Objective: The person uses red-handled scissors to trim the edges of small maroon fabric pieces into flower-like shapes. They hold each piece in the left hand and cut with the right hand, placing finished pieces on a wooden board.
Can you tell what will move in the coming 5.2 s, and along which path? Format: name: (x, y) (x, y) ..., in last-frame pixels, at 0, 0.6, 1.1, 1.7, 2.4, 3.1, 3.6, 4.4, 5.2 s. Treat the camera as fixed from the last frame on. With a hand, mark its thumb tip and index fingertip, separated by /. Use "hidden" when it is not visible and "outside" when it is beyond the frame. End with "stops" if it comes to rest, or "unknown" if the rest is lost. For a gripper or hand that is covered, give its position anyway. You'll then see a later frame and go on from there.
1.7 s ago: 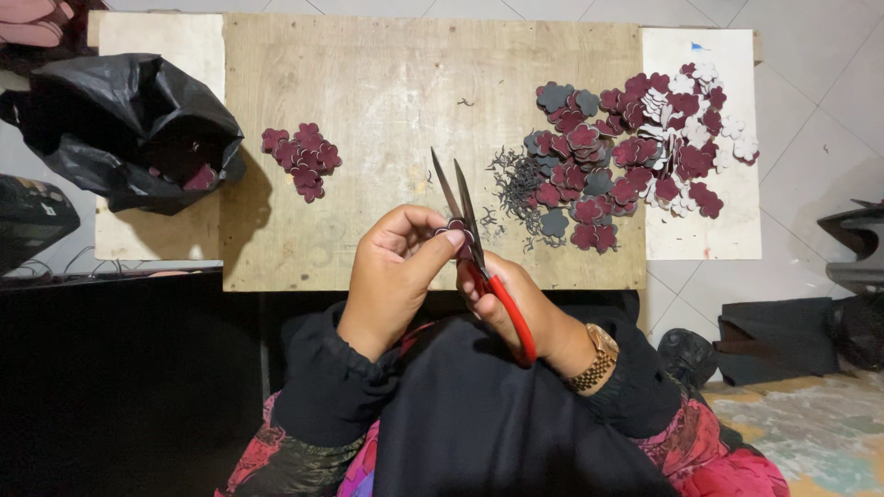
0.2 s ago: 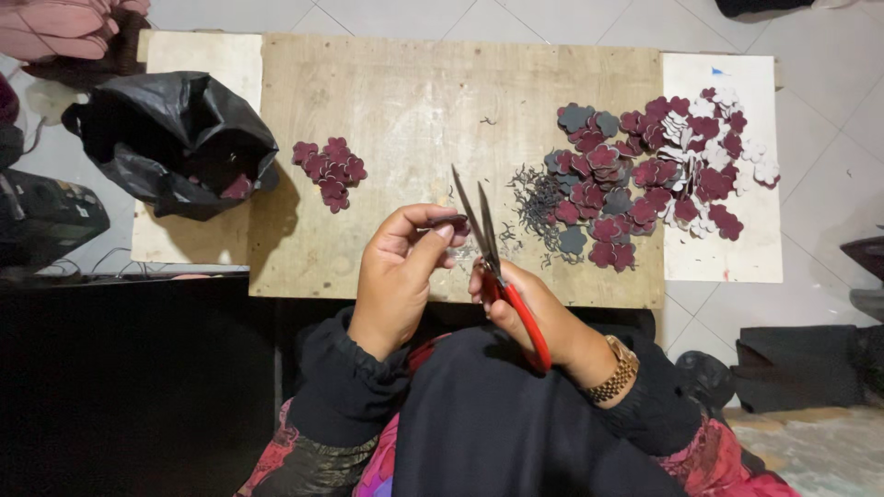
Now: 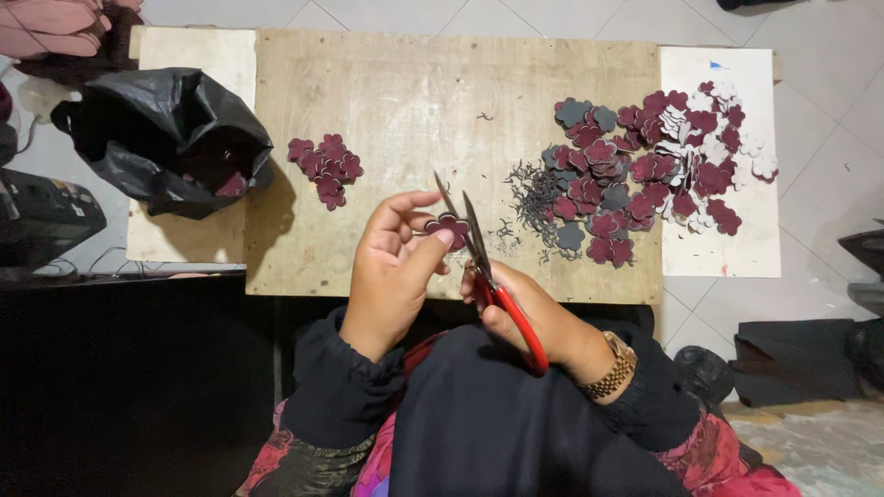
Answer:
red-handled scissors: (488, 276) (488, 279) (488, 281) (499, 279) (500, 277) (501, 272) (497, 275) (489, 277) (540, 237)
maroon fabric flower: (447, 231) (457, 237) (455, 240) (478, 247) (473, 248) (476, 242) (466, 242) (444, 237) (484, 259)
left hand: (445, 236)/(435, 197) (451, 244)/(420, 203) (446, 249)/(419, 207) (472, 258)/(467, 251) (476, 253)/(472, 260) (473, 248)/(471, 246) (462, 245)/(458, 243) (437, 235)/(439, 235) (433, 232)/(465, 232)
right hand: (490, 317)/(464, 290) (496, 323)/(469, 299) (494, 325)/(479, 310) (520, 320)/(467, 288) (508, 313)/(477, 297) (506, 306)/(484, 302) (502, 309)/(488, 309) (487, 302)/(487, 312) (498, 263)/(497, 266)

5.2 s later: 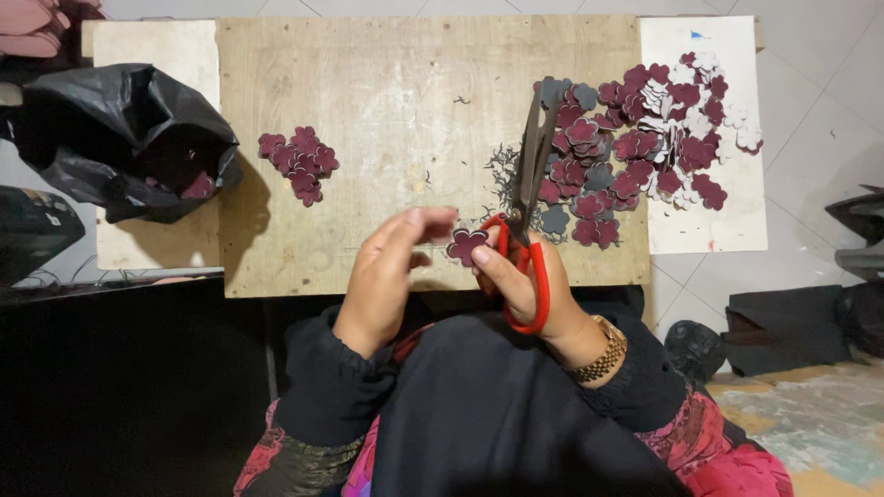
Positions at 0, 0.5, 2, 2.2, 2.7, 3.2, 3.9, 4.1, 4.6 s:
red-handled scissors: (522, 221) (530, 214) (625, 240) (642, 234) (653, 230) (654, 238) (548, 237) (580, 222) (605, 200)
maroon fabric flower: (467, 247) (434, 215) hidden hidden hidden hidden hidden hidden hidden
maroon fabric flower: (554, 220) (554, 220) (554, 220) (554, 220) (554, 220) (555, 223) (528, 204) (531, 217) (537, 207)
left hand: (412, 222)/(445, 221) (424, 219)/(421, 223) (435, 262)/(372, 195) (478, 288)/(433, 205) (546, 229)/(543, 206) (554, 235)/(548, 209) (522, 205)/(524, 186) (524, 217)/(521, 211) (506, 210)/(496, 187)
right hand: (480, 250)/(480, 253) (497, 234)/(501, 260) (603, 242)/(592, 262) (627, 231)/(607, 246) (627, 226)/(618, 247) (644, 230)/(627, 250) (523, 244)/(530, 243) (544, 232)/(559, 230) (552, 217)/(572, 218)

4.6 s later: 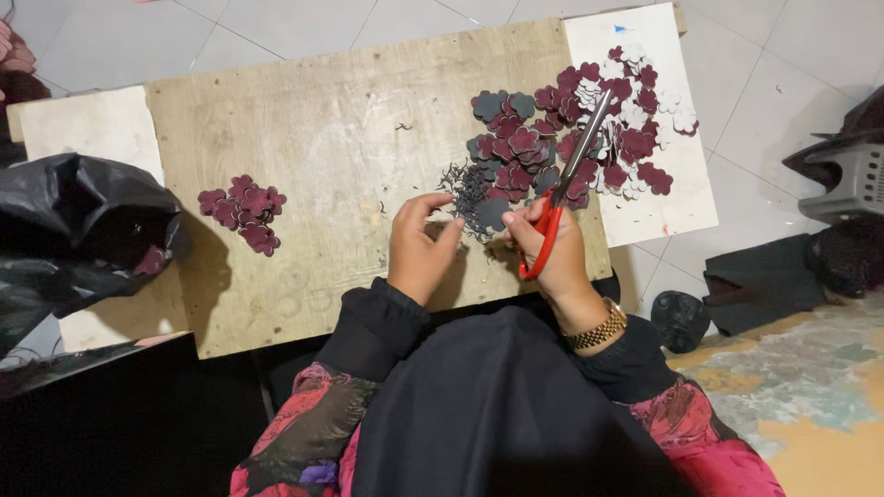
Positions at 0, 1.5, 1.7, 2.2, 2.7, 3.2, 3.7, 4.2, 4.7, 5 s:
red-handled scissors: (558, 196) (520, 157) (516, 178) (466, 254) (443, 280) (444, 277) (445, 276) (444, 273) (445, 278) (446, 290)
maroon fabric flower: (492, 214) (426, 197) (430, 219) (399, 221) (399, 227) (402, 228) (399, 224) (393, 225) (395, 227) (410, 243)
left hand: (464, 220)/(451, 200) (407, 201)/(429, 206) (406, 214)/(421, 212) (397, 239)/(396, 230) (396, 242)/(390, 247) (400, 244)/(396, 248) (400, 243)/(396, 244) (395, 242)/(385, 242) (390, 245)/(385, 244) (406, 257)/(396, 256)
right hand: (511, 220)/(530, 217) (474, 191)/(485, 194) (454, 219)/(477, 209) (441, 302)/(436, 270) (430, 325)/(416, 291) (432, 324)/(416, 278) (440, 314)/(424, 285) (445, 313)/(447, 302) (452, 318)/(450, 306) (456, 341)/(441, 310)

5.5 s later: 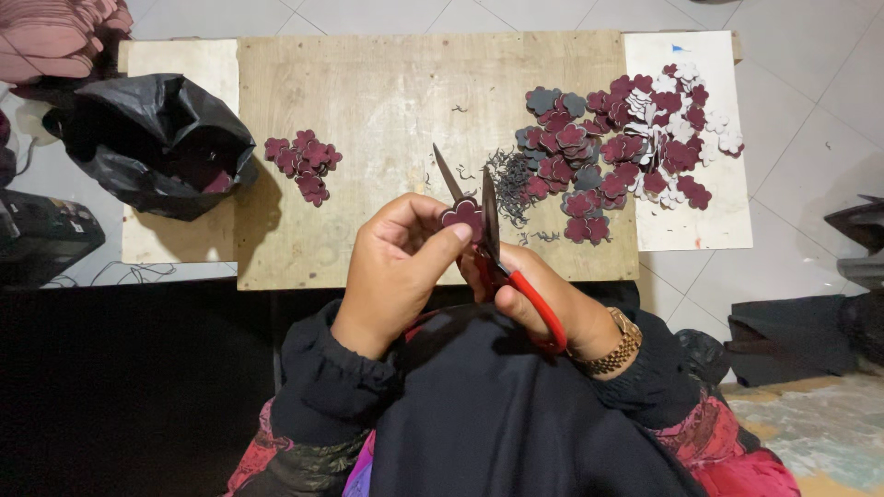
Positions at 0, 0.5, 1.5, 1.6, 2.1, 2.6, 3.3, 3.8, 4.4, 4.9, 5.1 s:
red-handled scissors: (493, 260) (493, 267) (491, 250) (492, 249) (534, 220) (675, 87) (525, 221) (500, 241) (558, 214) (533, 218) (520, 223)
maroon fabric flower: (463, 220) (467, 236) (466, 223) (465, 222) (462, 226) (462, 219) (465, 213) (461, 217) (486, 234) (467, 212) (467, 211)
left hand: (462, 229)/(456, 223) (468, 244)/(462, 235) (464, 230)/(461, 220) (463, 227)/(462, 217) (456, 222)/(455, 213) (463, 225)/(466, 212) (454, 211)/(462, 205) (457, 217)/(460, 204) (472, 230)/(476, 224) (456, 211)/(457, 205) (457, 212)/(455, 204)
right hand: (504, 300)/(475, 284) (505, 310)/(453, 271) (494, 284)/(480, 280) (493, 284)/(482, 282) (539, 246)/(500, 249) (687, 91)/(616, 135) (505, 249)/(504, 260) (479, 279)/(473, 257) (512, 238)/(500, 242) (493, 248)/(495, 257) (485, 254)/(478, 244)

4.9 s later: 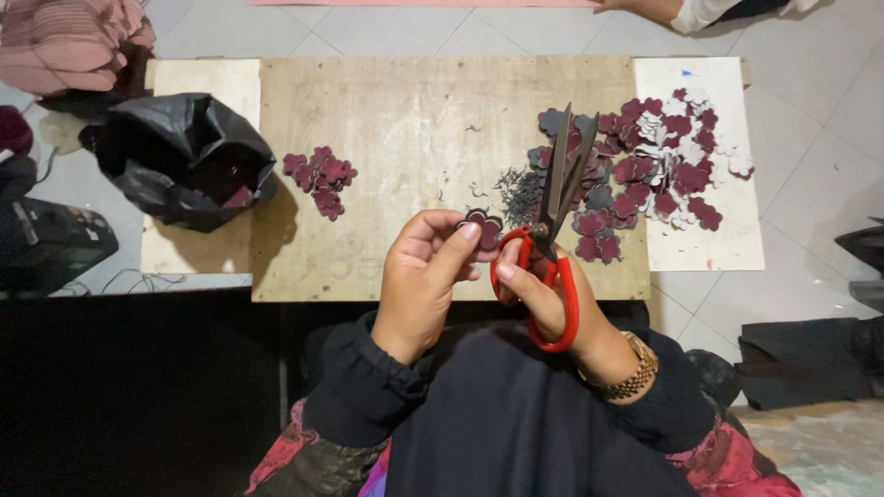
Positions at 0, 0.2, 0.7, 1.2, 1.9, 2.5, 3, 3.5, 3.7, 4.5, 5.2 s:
red-handled scissors: (544, 237) (531, 242) (505, 268) (503, 270) (498, 270) (498, 237) (494, 224) (485, 218) (483, 214) (472, 182) (485, 212)
maroon fabric flower: (479, 231) (480, 229) (471, 228) (470, 233) (463, 232) (465, 187) (453, 175) (450, 207) (472, 215) (492, 225) (498, 228)
left hand: (469, 230)/(470, 224) (469, 230)/(468, 222) (464, 230)/(459, 224) (468, 234)/(459, 229) (466, 235)/(455, 233) (467, 184)/(457, 181) (448, 172)/(440, 168) (443, 214)/(432, 204) (471, 224)/(462, 215) (490, 232)/(482, 221) (496, 239)/(496, 221)
right hand: (505, 266)/(506, 275) (496, 271)/(490, 261) (483, 306)/(475, 283) (490, 314)/(476, 277) (495, 306)/(478, 285) (489, 272)/(485, 271) (503, 232)/(466, 267) (474, 211)/(468, 251) (476, 226)/(467, 258) (462, 211)/(460, 217) (472, 213)/(463, 234)

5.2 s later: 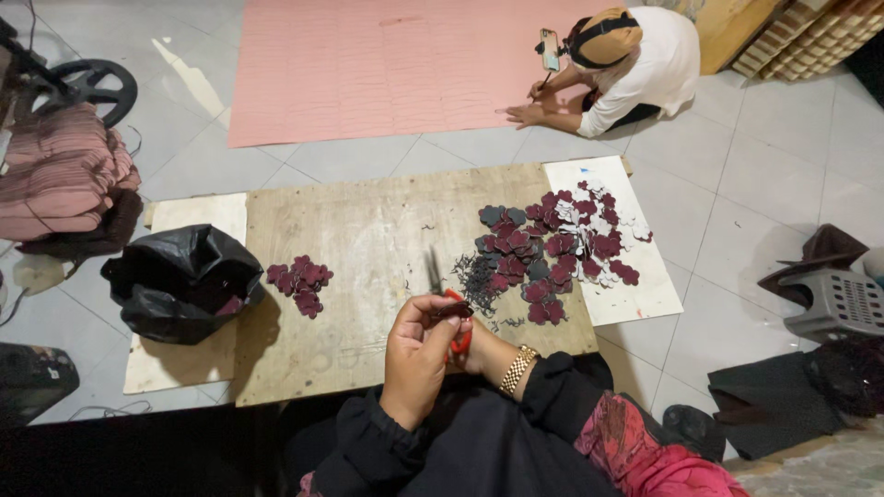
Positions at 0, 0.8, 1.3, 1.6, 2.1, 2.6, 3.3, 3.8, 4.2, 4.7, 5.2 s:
red-handled scissors: (445, 300) (433, 387) (446, 308) (449, 324) (444, 337) (450, 337) (447, 335) (442, 340) (446, 333) stops
maroon fabric flower: (453, 311) (439, 337) (413, 296) (413, 301) (411, 302) (410, 311) (421, 315) (419, 316) (424, 312) (424, 311) (412, 314)
left hand: (452, 320)/(450, 305) (433, 342)/(431, 327) (406, 309)/(401, 296) (403, 305)/(401, 299) (412, 313)/(401, 302) (407, 316)/(398, 309) (418, 318)/(407, 312) (415, 315)/(406, 318) (420, 313)/(413, 316) (419, 314)/(412, 315) (410, 313)/(406, 307)
right hand: (434, 302)/(428, 322) (428, 388)/(435, 379) (439, 320)/(437, 333) (455, 345)/(431, 339) (449, 372)/(426, 344) (456, 367)/(423, 340) (449, 366)/(422, 342) (446, 374)/(422, 344) (443, 369)/(425, 343) (444, 361)/(424, 349) (449, 350)/(439, 358)

